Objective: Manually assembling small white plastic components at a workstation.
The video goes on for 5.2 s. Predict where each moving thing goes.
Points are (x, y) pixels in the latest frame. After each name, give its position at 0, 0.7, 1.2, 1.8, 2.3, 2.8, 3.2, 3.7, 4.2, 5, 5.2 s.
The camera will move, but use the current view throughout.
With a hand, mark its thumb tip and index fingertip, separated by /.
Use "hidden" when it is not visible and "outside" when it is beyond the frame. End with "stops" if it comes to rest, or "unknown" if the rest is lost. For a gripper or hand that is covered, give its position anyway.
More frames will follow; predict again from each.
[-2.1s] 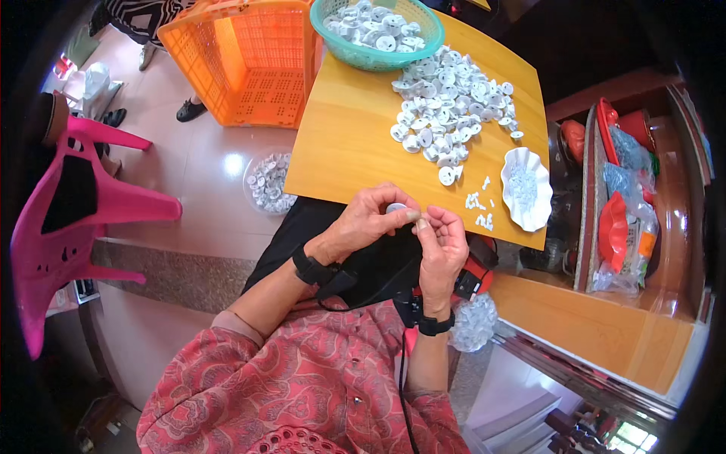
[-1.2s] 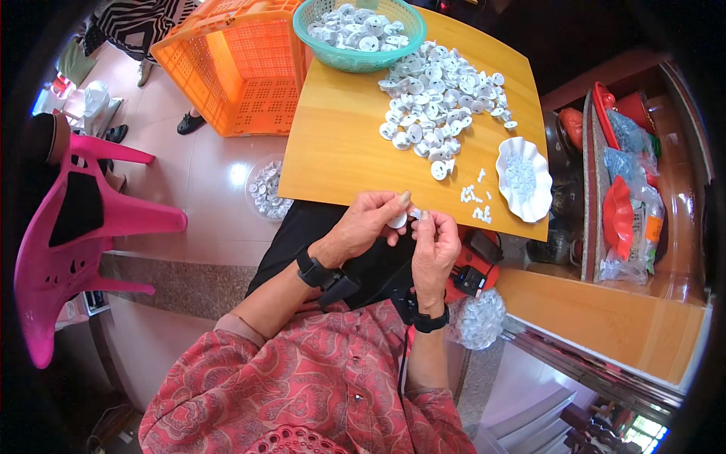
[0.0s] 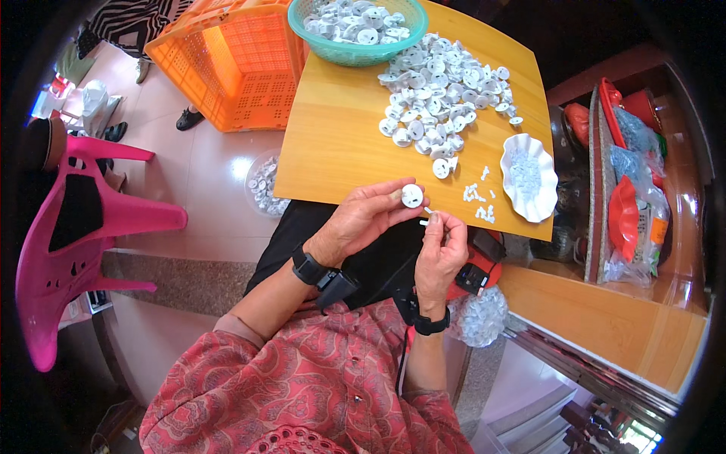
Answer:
white round plastic disc: (412, 196) (414, 208) (414, 209) (410, 212) (412, 207) (398, 131) hidden hidden hidden hidden hidden
small white plastic pin: (423, 222) (419, 223) hidden hidden (411, 224) (420, 225) (425, 221) hidden hidden (429, 215) (435, 213)
left hand: (395, 187)/(416, 182) (405, 213)/(418, 190) (404, 214)/(418, 192) (408, 222)/(421, 201) (405, 212)/(416, 195) (395, 131)/(399, 129) (421, 64)/(407, 47) (433, 222)/(426, 228) (430, 209)/(423, 215) (432, 178)/(436, 166) (432, 180)/(431, 169)
right hand: (436, 217)/(434, 218) (429, 216)/(431, 217) (425, 217)/(429, 216) (420, 217)/(423, 216) (422, 216)/(425, 215) (430, 216)/(428, 216) (437, 216)/(433, 215) (447, 216)/(443, 213) (434, 216)/(430, 216) (434, 218)/(431, 221) (439, 218)/(436, 221)

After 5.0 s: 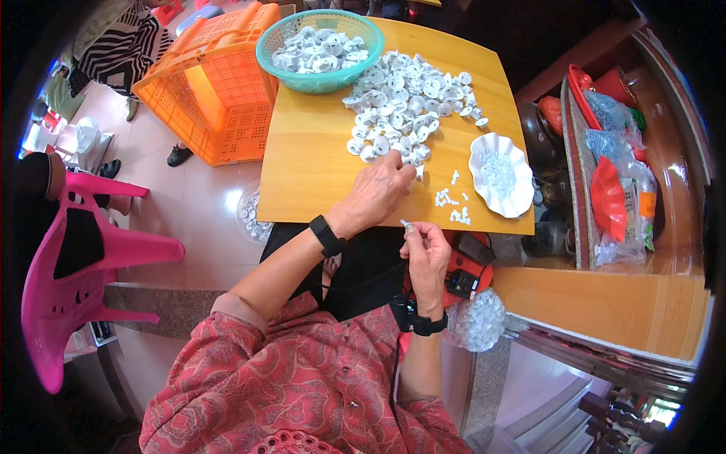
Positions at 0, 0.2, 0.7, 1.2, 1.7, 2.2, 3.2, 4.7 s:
white round plastic disc: (405, 187) (404, 189) (395, 216) (393, 217) (390, 219) (391, 221) (354, 61) hidden
left hand: (404, 189)/(407, 177) (404, 191)/(401, 180) (388, 218)/(387, 211) (384, 218)/(390, 205) (380, 214)/(392, 207) (385, 223)/(393, 215) (339, 50)/(354, 61) (413, 189)/(414, 179)
right hand: (410, 226)/(407, 230) (414, 226)/(412, 229) (415, 228)/(421, 230) (407, 230)/(415, 229) (401, 231)/(407, 230) (398, 231)/(401, 231) (409, 227)/(413, 229) (427, 230)/(427, 211)

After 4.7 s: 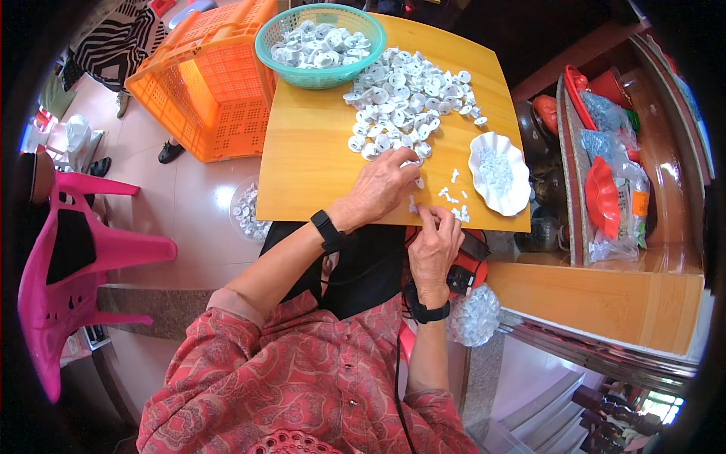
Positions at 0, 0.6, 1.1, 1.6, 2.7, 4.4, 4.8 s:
white round plastic disc: (420, 183) (416, 183) (421, 187) (414, 210) (392, 229) (385, 229) (385, 234)
left hand: (412, 187)/(414, 177) (414, 189)/(410, 177) (410, 197)/(415, 191) (399, 202)/(401, 199) (393, 237)/(398, 209) (384, 234)/(396, 209) (385, 239)/(400, 216)
right hand: (426, 228)/(426, 209) (428, 227)/(429, 220) (434, 225)/(434, 220) (429, 224)/(424, 218) (404, 230)/(419, 215) (403, 227)/(402, 230) (401, 228)/(399, 234)

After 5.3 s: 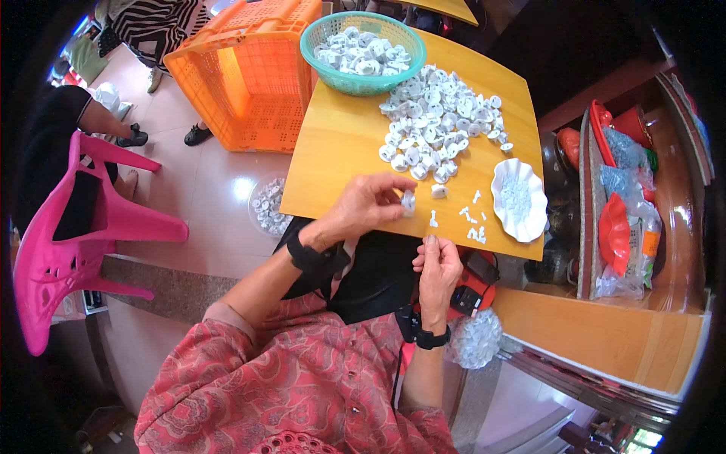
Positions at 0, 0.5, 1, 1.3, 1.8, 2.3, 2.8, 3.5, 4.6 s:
white round plastic disc: (439, 191) (439, 191) (439, 191) (439, 191) (439, 191) (433, 191) (425, 217) (422, 228) (421, 231)
left hand: (404, 210)/(412, 187) (406, 81)/(397, 58) (414, 226)/(429, 218) (411, 229)/(425, 219) (426, 198)/(434, 184) (431, 194)/(432, 183) (421, 222)/(427, 209) (409, 223)/(423, 216) (412, 230)/(421, 221)
right hand: (433, 237)/(424, 242) (442, 238)/(441, 241) (440, 246)/(440, 229) (443, 246)/(446, 234) (437, 243)/(441, 238) (445, 240)/(445, 240) (442, 239)/(441, 239) (431, 239)/(436, 242) (427, 238)/(433, 242)

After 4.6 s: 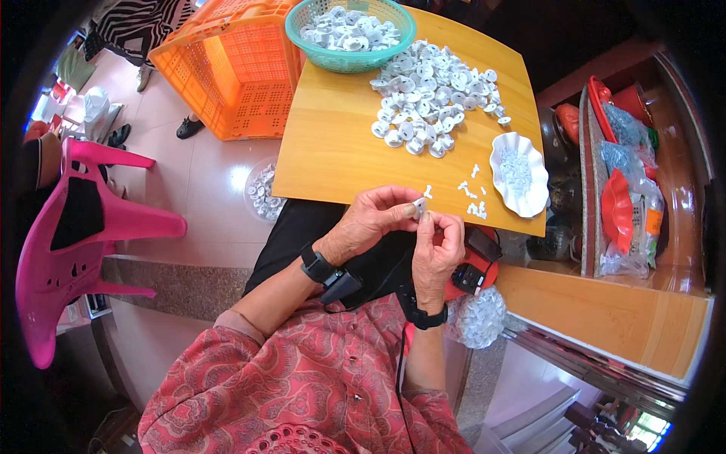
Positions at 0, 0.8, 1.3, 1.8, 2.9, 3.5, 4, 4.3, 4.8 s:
small white plastic pin: (428, 195) (428, 195) (428, 195) (428, 195) hidden (432, 202) (429, 206) (428, 208) (425, 212)
left hand: (409, 208)/(418, 198) (405, 208)/(413, 201) (403, 204)/(412, 200) (405, 202)/(413, 198) (408, 199)/(425, 187) (408, 196)/(420, 187) (421, 150)/(419, 141) (415, 155)/(413, 149) (400, 166)/(408, 167)
right hand: (425, 216)/(431, 220) (418, 216)/(421, 222) (421, 216)/(420, 220) (422, 214)/(422, 218) (433, 211)/(435, 200) (432, 219)/(437, 204) (430, 218)/(431, 217) (433, 216)/(437, 214) (428, 215)/(430, 214)

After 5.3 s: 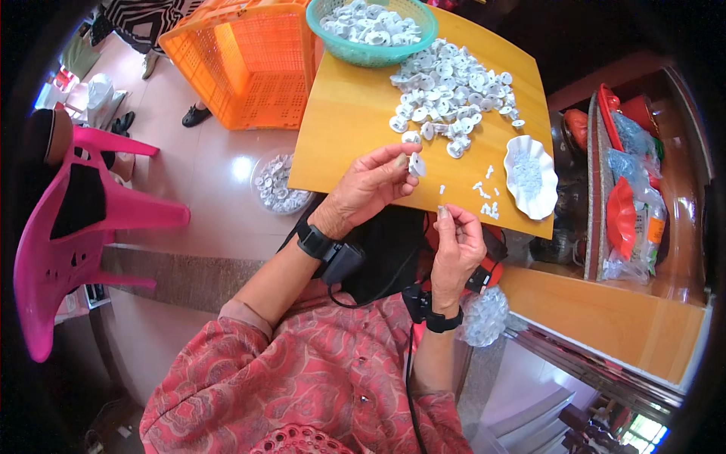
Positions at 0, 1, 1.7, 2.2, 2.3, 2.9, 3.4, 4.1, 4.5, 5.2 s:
white round plastic disc: (416, 166) (400, 205) (400, 208) (399, 209) (398, 210) (401, 205) (399, 208) (397, 155) hidden hidden
left hand: (400, 160)/(417, 148) (385, 210)/(401, 187) (386, 212)/(400, 193) (387, 211)/(403, 196) (388, 213)/(403, 196) (394, 206)/(405, 193) (395, 210)/(406, 199) (392, 152)/(400, 144) (326, 33)/(339, 44) (343, 212)/(342, 204)
right hand: (444, 212)/(446, 209) (416, 214)/(419, 213) (410, 214)/(414, 215) (408, 215)/(412, 220) (407, 215)/(411, 220) (412, 216)/(414, 215) (410, 215)/(414, 219) (419, 215)/(421, 214) (431, 220)/(432, 221) (373, 263)/(378, 264)

